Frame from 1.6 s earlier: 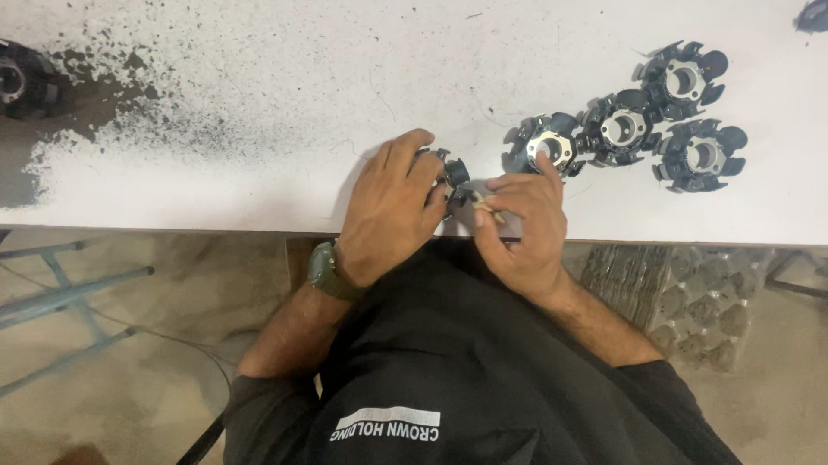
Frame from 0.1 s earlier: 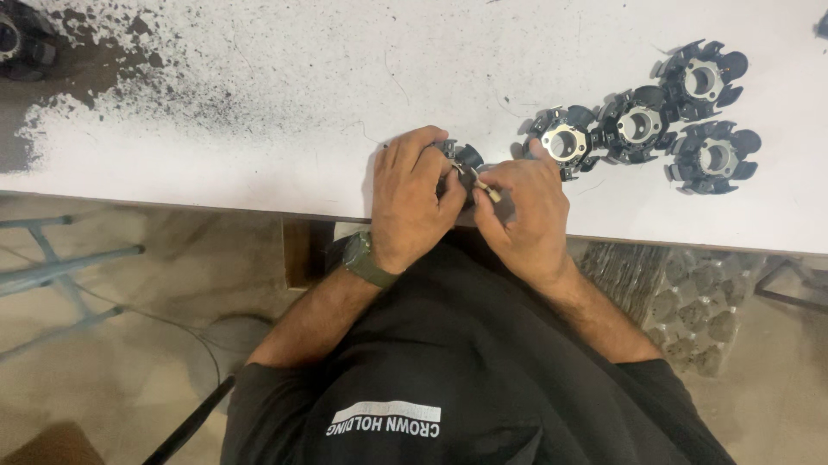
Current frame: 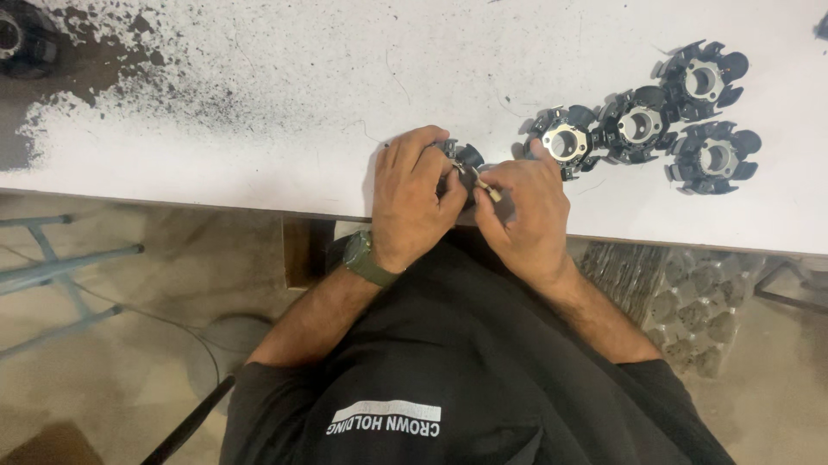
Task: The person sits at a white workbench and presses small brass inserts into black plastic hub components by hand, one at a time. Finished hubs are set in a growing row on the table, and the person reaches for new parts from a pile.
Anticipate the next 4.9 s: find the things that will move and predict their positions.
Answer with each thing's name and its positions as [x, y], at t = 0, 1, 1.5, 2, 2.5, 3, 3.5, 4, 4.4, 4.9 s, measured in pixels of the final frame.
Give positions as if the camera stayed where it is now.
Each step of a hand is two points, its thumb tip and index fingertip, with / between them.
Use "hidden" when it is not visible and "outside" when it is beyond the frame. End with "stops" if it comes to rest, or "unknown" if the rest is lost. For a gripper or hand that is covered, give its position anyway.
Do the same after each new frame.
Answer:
small blade with taped handle: [488, 190] [499, 175] [492, 175] [488, 183] [484, 192] [493, 183] [502, 173] [526, 137] [542, 158] [480, 178]
black hub with metal ring: [453, 174] [451, 175] [450, 175] [454, 178] [453, 184] [457, 185] [476, 176] [500, 146] [523, 125] [523, 125]
black hub with metal ring: [10, 36] [10, 36] [10, 36] [10, 36] [10, 36] [10, 36] outside [414, 166] [445, 171] [443, 168]
left hand: [452, 175]/[444, 170] [438, 180]/[424, 166] [439, 167]/[435, 142] [441, 163]/[444, 147] [433, 175]/[435, 164] [443, 187]/[445, 171] outside [422, 197]/[429, 100] [465, 198]/[466, 167] [443, 169]/[441, 156]
right hand: [482, 188]/[488, 177] [494, 178]/[504, 168] [482, 174]/[487, 164] [480, 182]/[486, 172] [473, 190]/[477, 178] [470, 185]/[470, 176] [490, 171]/[495, 163] [518, 142]/[528, 131] [534, 160]/[550, 151] [471, 177]/[474, 163]

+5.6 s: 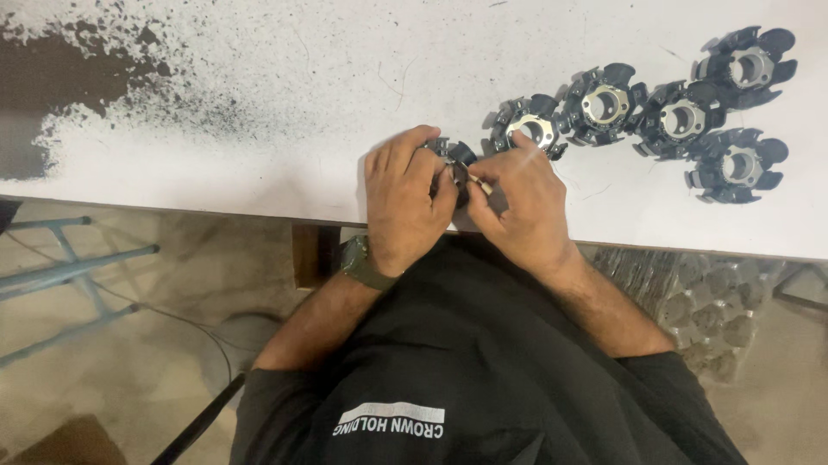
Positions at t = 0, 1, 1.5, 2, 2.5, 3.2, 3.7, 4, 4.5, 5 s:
small blade with taped handle: [481, 185] [490, 174] [486, 178] [485, 179] [481, 197] [477, 194] [472, 192] [479, 182] [575, 196] [575, 196]
black hub with metal ring: [527, 130] [527, 130] [527, 130] [527, 130] [527, 130] [527, 130] [527, 130] [527, 130] [527, 130] [564, 141]
black hub with metal ring: [448, 172] [446, 180] [448, 182] [449, 186] [449, 187] [446, 188] [447, 190] [445, 189] [502, 155] [573, 124]
black hub with metal ring: [739, 165] [739, 165] [739, 165] [739, 165] [739, 165] [739, 165] [739, 165] [739, 165] [754, 169] [766, 126]
left hand: [446, 174]/[439, 171] [441, 175]/[431, 158] [440, 165]/[440, 151] [439, 171]/[443, 155] [436, 169]/[435, 158] [431, 179]/[428, 172] [434, 184]/[427, 175] [444, 188]/[424, 154] [522, 198]/[508, 96] [579, 174]/[595, 62]
right hand: [473, 183]/[477, 172] [482, 172]/[486, 163] [475, 175]/[478, 165] [474, 178]/[478, 168] [472, 192]/[474, 184] [466, 188]/[469, 180] [462, 185]/[463, 177] [475, 178]/[483, 171] [661, 181]/[700, 173] [676, 161]/[741, 140]

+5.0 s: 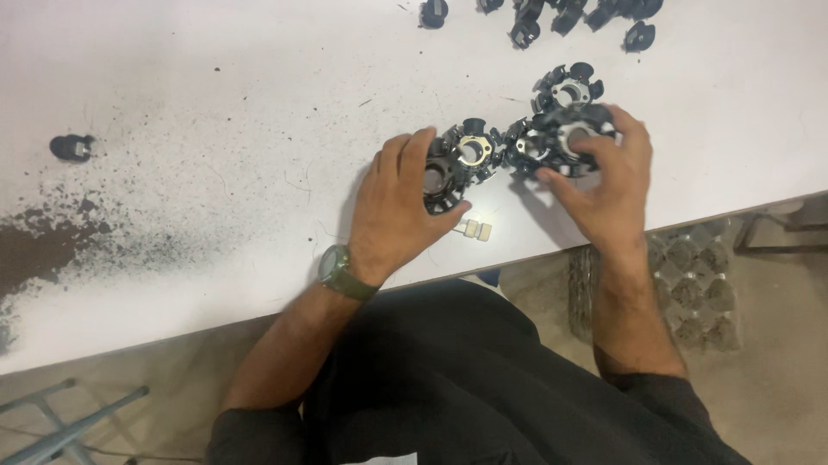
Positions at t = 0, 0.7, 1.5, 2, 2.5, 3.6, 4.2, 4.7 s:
small blade with taped handle: [474, 229] [474, 229] [474, 229] [474, 229] [474, 229] [474, 229] [322, 265] [165, 303]
black hub with metal ring: [435, 177] [475, 154] [536, 179] [557, 156] [558, 157] [745, 38] hidden hidden
black hub with metal ring: [475, 150] [479, 167] hidden hidden hidden hidden hidden hidden
black hub with metal ring: [529, 147] [562, 138] [604, 127] [617, 113] [616, 121] hidden hidden hidden
black hub with metal ring: [580, 137] [583, 64] [563, 108] [576, 76] [642, 37] hidden hidden hidden
left hand: [463, 210]/[432, 130] [490, 191]/[480, 108] [506, 232]/[518, 133] [517, 112]/[554, 82] [585, 97]/[616, 63] [330, 235]/[336, 203] [466, 242]/[476, 222] [177, 309]/[175, 299]
right hand: [541, 177]/[574, 150] [550, 108]/[581, 74] [515, 220]/[545, 133] [537, 198]/[582, 115] [542, 208]/[657, 142] [690, 73]/[811, 21] [657, 130]/[701, 112] [336, 245]/[350, 166]

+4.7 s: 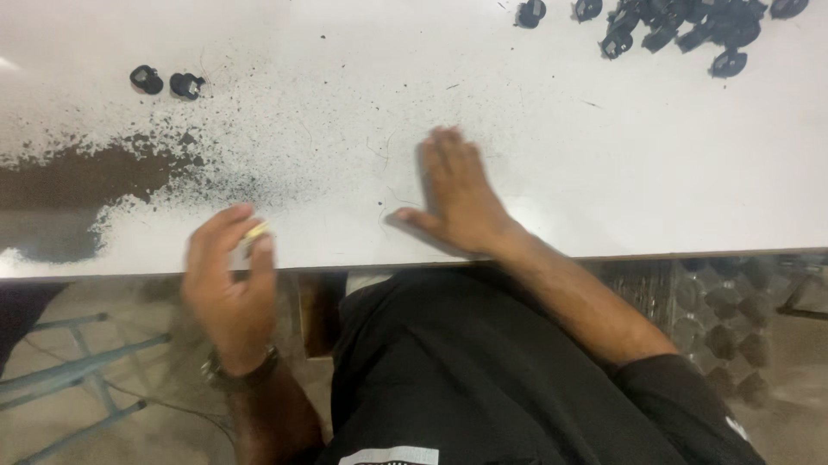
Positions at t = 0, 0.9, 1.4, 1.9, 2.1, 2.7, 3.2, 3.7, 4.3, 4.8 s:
small blade with taped handle: [255, 234] [469, 209] [473, 213] [485, 208] [494, 199] [487, 199] [459, 201] [480, 216] [474, 254] [478, 258]
small black coil bobbin: [186, 85] [182, 80] [401, 172] [415, 201] [422, 205] [433, 233] [439, 228] [459, 237] stops
small black coil bobbin: [146, 80] [129, 77] [270, 126] [394, 168] stops
left hand: [263, 242]/[263, 233] [203, 52]/[143, 12] [393, 182]/[388, 138] [409, 219]/[412, 179] [418, 219]/[423, 190] [423, 241]/[428, 214] [425, 235]/[428, 220] [443, 253]/[444, 239] [446, 255]/[443, 244] [450, 250]/[447, 238]
right hand: [405, 216]/[431, 144] [460, 229]/[456, 197] [490, 223]/[478, 200] [497, 214]/[497, 202] [500, 208]/[508, 187] [499, 208]/[501, 194] [449, 247]/[452, 217] [458, 254]/[469, 227] [472, 259]/[479, 251] [473, 257]/[475, 247]

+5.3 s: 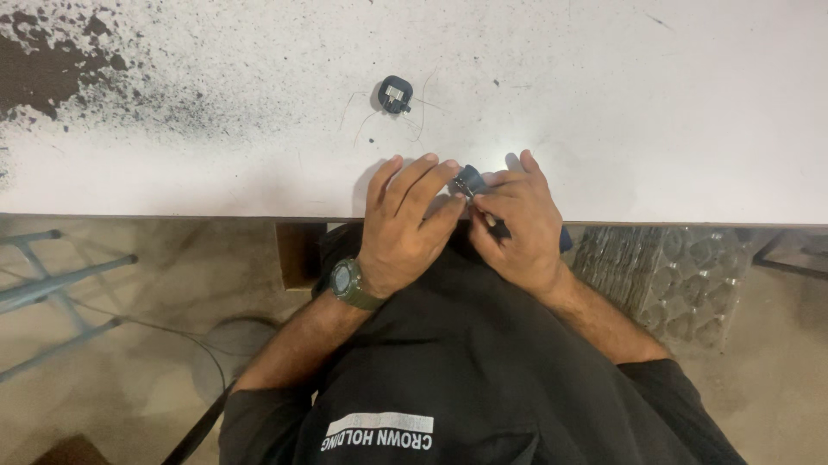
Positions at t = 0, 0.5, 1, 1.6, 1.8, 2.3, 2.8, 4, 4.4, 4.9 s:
small blade with taped handle: [485, 214] [481, 215] [485, 186] [489, 150] [490, 155] [490, 159] [486, 163] [497, 215] [503, 180] [495, 157]
small black coil bobbin: [467, 181] [463, 179] [464, 179] [464, 174] [465, 179] [465, 182] [463, 188] [479, 179] [556, 132] [556, 132]
small black coil bobbin: [395, 94] [395, 94] [395, 94] [395, 94] [395, 94] [395, 94] [395, 94] [395, 94] [395, 90] [468, 189]
left hand: [456, 203]/[457, 197] [452, 197]/[448, 189] [446, 197]/[450, 193] [439, 188]/[438, 173] [441, 194]/[440, 176] [442, 193]/[443, 181] [443, 194]/[442, 183] [459, 198]/[452, 189] [412, 94]/[372, 80] [458, 206]/[466, 175]
right hand: [474, 211]/[481, 202] [476, 214]/[481, 212] [476, 204]/[475, 203] [467, 199]/[477, 165] [464, 199]/[477, 170] [462, 199]/[481, 176] [461, 210]/[474, 181] [489, 199]/[489, 192] [522, 188]/[508, 180] [475, 209]/[479, 171]

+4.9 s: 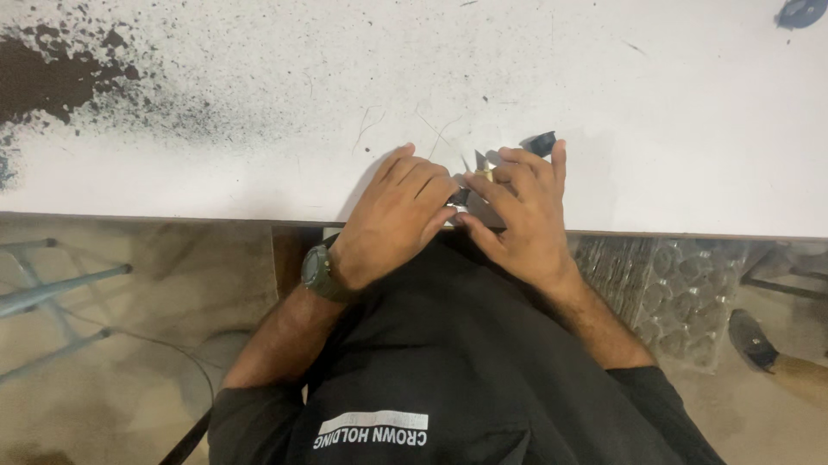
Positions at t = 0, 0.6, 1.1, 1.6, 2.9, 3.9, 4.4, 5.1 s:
small blade with taped handle: [484, 168] [491, 178] [478, 225] [477, 226] [483, 166] [480, 178] [481, 226] [487, 224]
left hand: [448, 213]/[456, 183] [442, 213]/[443, 199] [443, 212]/[442, 205] [446, 206]/[443, 199] [434, 198]/[432, 181] [436, 200]/[434, 189] [447, 210]/[438, 206] [454, 210]/[448, 205]
right hand: [465, 217]/[468, 181] [469, 216]/[478, 196] [468, 220]/[473, 211] [467, 219]/[470, 213] [463, 208]/[473, 179] [462, 218]/[468, 192] [476, 224]/[483, 214] [476, 212]/[477, 207]

